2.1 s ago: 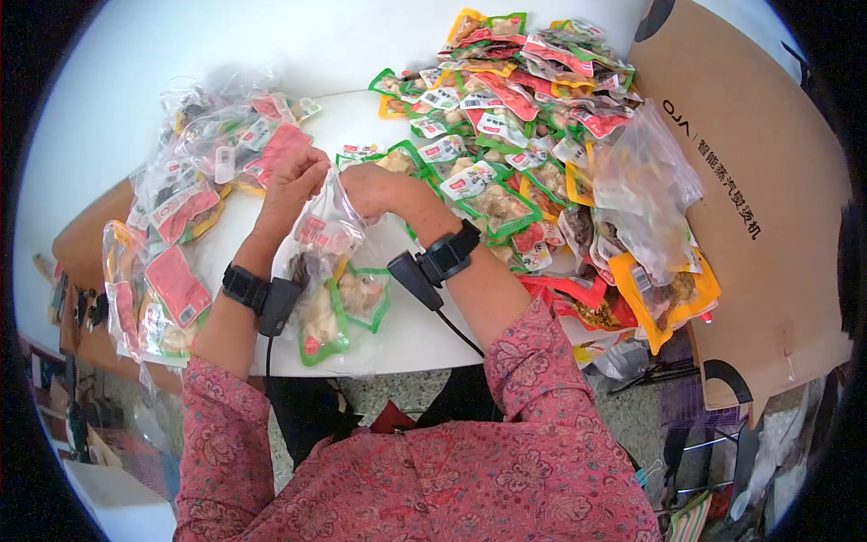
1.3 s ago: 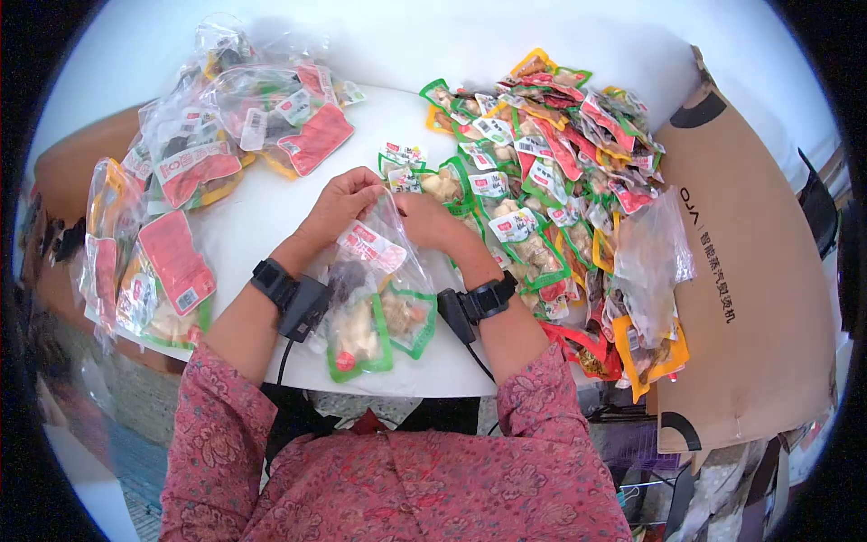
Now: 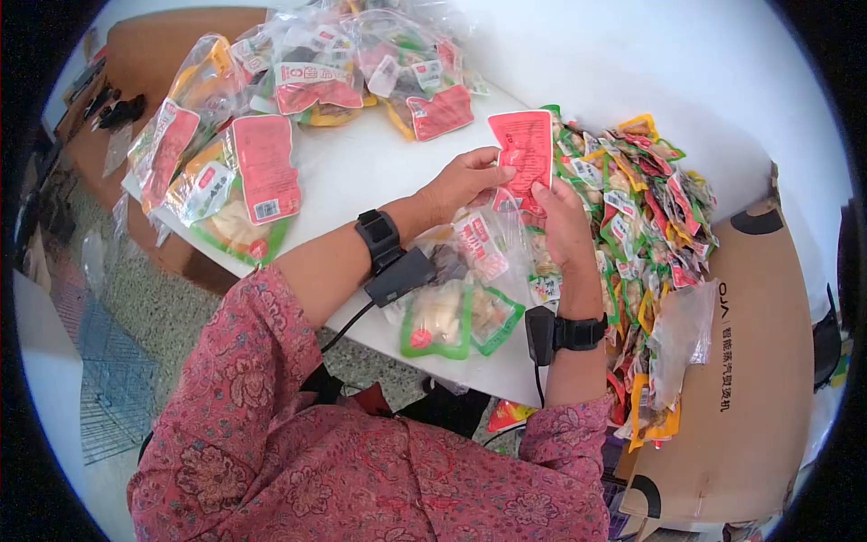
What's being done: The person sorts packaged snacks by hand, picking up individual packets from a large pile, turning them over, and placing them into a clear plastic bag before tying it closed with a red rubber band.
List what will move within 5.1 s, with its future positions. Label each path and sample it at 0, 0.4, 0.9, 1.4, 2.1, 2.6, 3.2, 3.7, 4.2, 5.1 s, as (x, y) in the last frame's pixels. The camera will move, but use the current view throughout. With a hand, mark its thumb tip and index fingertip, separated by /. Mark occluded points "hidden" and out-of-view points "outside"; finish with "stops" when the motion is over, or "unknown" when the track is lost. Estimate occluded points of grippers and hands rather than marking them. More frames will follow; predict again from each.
red snack packet: (524, 160) (543, 183) (529, 200) (520, 170) (547, 187) (533, 181) (523, 176) (526, 165) (521, 178) (514, 188)
left hand: (515, 170)/(515, 170) (515, 187)/(530, 174) (507, 150)/(503, 160) (507, 154)/(508, 159) (532, 197)/(520, 210) (513, 154)/(516, 176) (499, 142)/(506, 172) (495, 139)/(504, 167) (504, 141)/(504, 169) (523, 171)/(514, 194)
right hand: (537, 183)/(524, 175) (579, 190)/(542, 179) (555, 212)/(555, 201) (591, 205)/(559, 179) (600, 201)/(589, 198) (573, 204)/(564, 193) (561, 202)/(549, 191) (556, 203)/(541, 197) (550, 205)/(538, 195) (544, 205)/(530, 194)

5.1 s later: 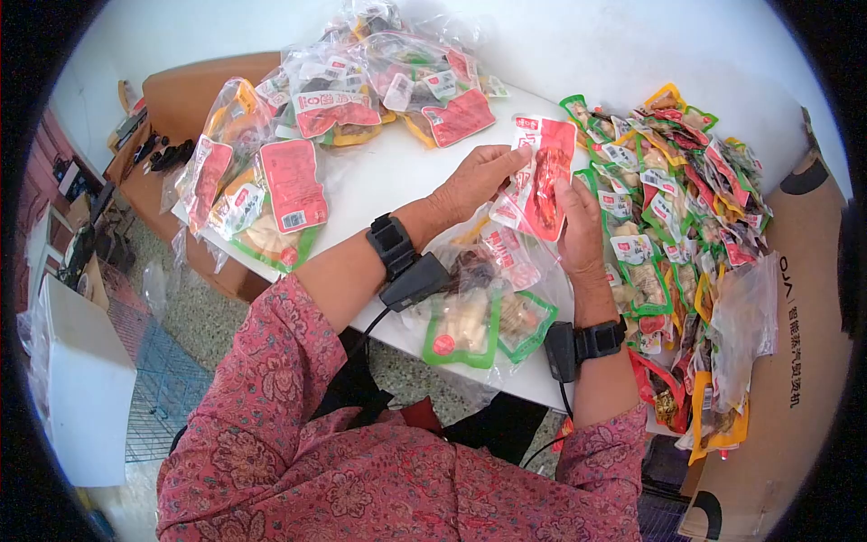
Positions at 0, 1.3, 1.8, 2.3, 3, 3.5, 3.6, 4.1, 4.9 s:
clear plastic bag filled with snacks: (488, 289) (490, 290) (482, 297) (488, 283) (359, 41) (378, 49) stops
red snack packet: (536, 178) (539, 224) (491, 269) (512, 252) hidden hidden hidden hidden hidden
empty clear plastic bag: (744, 320) (744, 320) (744, 320) (744, 320) (744, 320) (744, 320) (744, 320) (744, 320) (594, 236)
left hand: (528, 150)/(525, 177) (538, 185)/(528, 173) (554, 170)/(537, 155) (520, 163)/(507, 109) (346, 37)/(340, 23) outside (521, 8)/(533, 1) (714, 357)/(748, 346) (540, 187)/(559, 183)
right hand: (560, 183)/(545, 176) (567, 193)/(550, 190) (571, 194)/(557, 175) (546, 208)/(540, 196) (552, 191)/(541, 184) (518, 212)/(508, 212) (520, 213)/(510, 212) (518, 207)/(510, 201) (563, 180)/(533, 180)

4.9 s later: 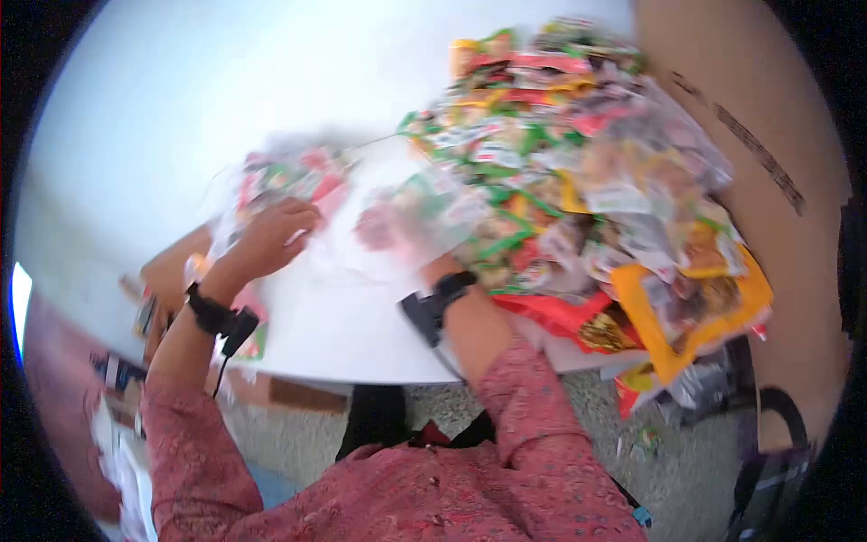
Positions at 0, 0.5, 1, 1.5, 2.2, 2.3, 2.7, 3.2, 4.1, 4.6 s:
empty clear plastic bag: (393, 230) (373, 293) (362, 303) (352, 306) (352, 311) (350, 313) (344, 317) (347, 319) (345, 319) (353, 321)
left hand: (304, 237)/(313, 226) (303, 313)/(304, 306) (340, 236)/(344, 226) (337, 233)/(336, 230) (328, 247)/(328, 239) (331, 250)/(333, 246) (322, 248)/(321, 246) (329, 249)/(327, 243) (327, 246)/(326, 244) (328, 258)/(332, 251)
right hand: (373, 204)/(360, 218) (370, 211)/(365, 223) (360, 224)/(359, 235) (358, 231)/(359, 240) (357, 244)/(358, 250) (356, 247)/(358, 254) (356, 247)/(358, 253) (352, 253)/(357, 256) (350, 239)/(357, 247) (364, 249)/(369, 249)

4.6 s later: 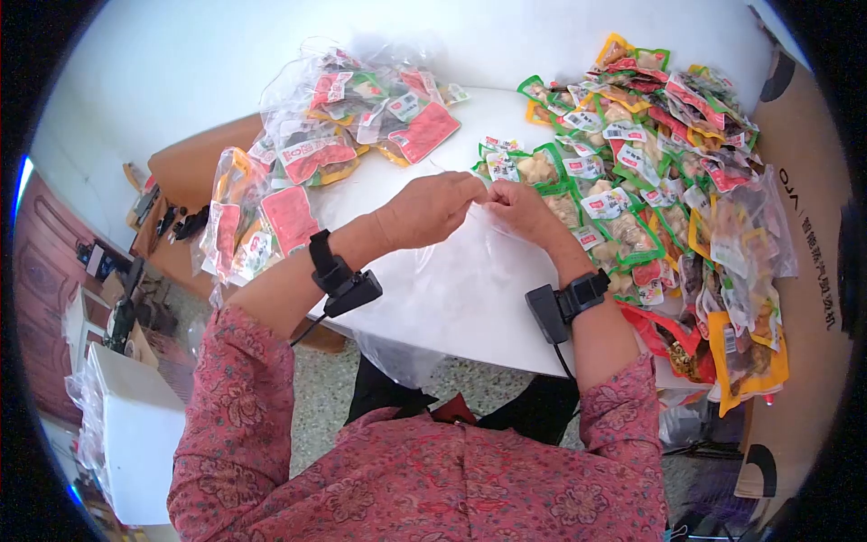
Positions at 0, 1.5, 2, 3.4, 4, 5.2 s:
empty clear plastic bag: (440, 278) (462, 273) (454, 270) (450, 266) (456, 259) (461, 280)
green snack packet: (526, 167) (496, 169) (495, 172) (486, 168) (510, 151) (498, 180)
left hand: (469, 204)/(478, 198) (481, 160)/(490, 166) (477, 158)/(488, 163) (458, 146)/(467, 157) (472, 151)/(475, 153) (485, 167)/(492, 171)
right hand: (489, 204)/(492, 206) (509, 163)/(505, 164) (494, 175)/(498, 160) (479, 190)/(500, 162) (496, 173)/(528, 148) (511, 168)/(522, 178)

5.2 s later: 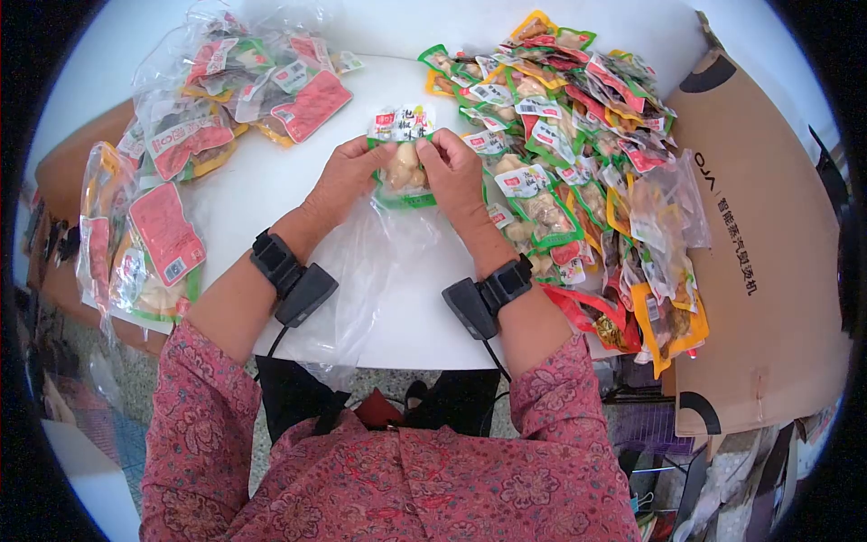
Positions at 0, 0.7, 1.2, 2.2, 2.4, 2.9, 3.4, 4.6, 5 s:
left hand: (389, 145)/(395, 148) (394, 143)/(402, 146) (373, 126)/(392, 151) (382, 135)/(392, 146) (377, 129)/(391, 140) (373, 129)/(391, 138) (374, 132)/(386, 132) (368, 134)/(380, 137) (371, 126)/(381, 131)

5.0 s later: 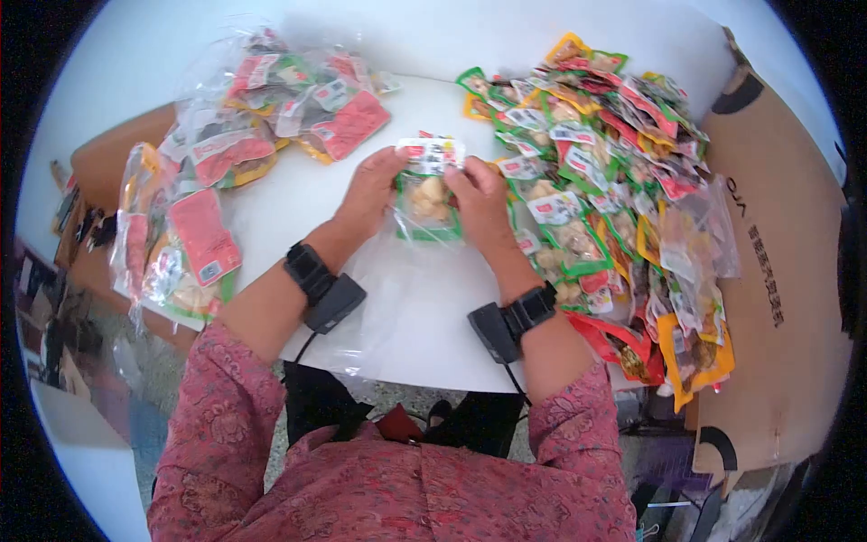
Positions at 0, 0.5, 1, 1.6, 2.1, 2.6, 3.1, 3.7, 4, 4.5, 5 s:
green snack packet: (429, 190) (451, 177) (454, 173) (465, 166) (467, 165) (464, 165) (460, 164) (462, 164) (454, 167) (447, 162) (467, 168)
left hand: (407, 149)/(416, 154) (438, 177)/(449, 175) (441, 195)/(455, 184) (447, 202)/(452, 199) (446, 193)/(448, 203) (449, 194)/(451, 197) (438, 210)/(456, 193) (432, 210)/(454, 195) (437, 175)/(450, 194) (422, 158)/(444, 185) (416, 155)/(420, 170)
right hand: (448, 170)/(453, 182) (476, 154)/(477, 172) (480, 153)/(479, 169) (493, 151)/(487, 160) (494, 152)/(489, 160) (489, 152)/(486, 163) (488, 150)/(483, 162) (489, 150)/(484, 163) (484, 153)/(480, 167) (503, 141)/(463, 128) (510, 145)/(507, 145)

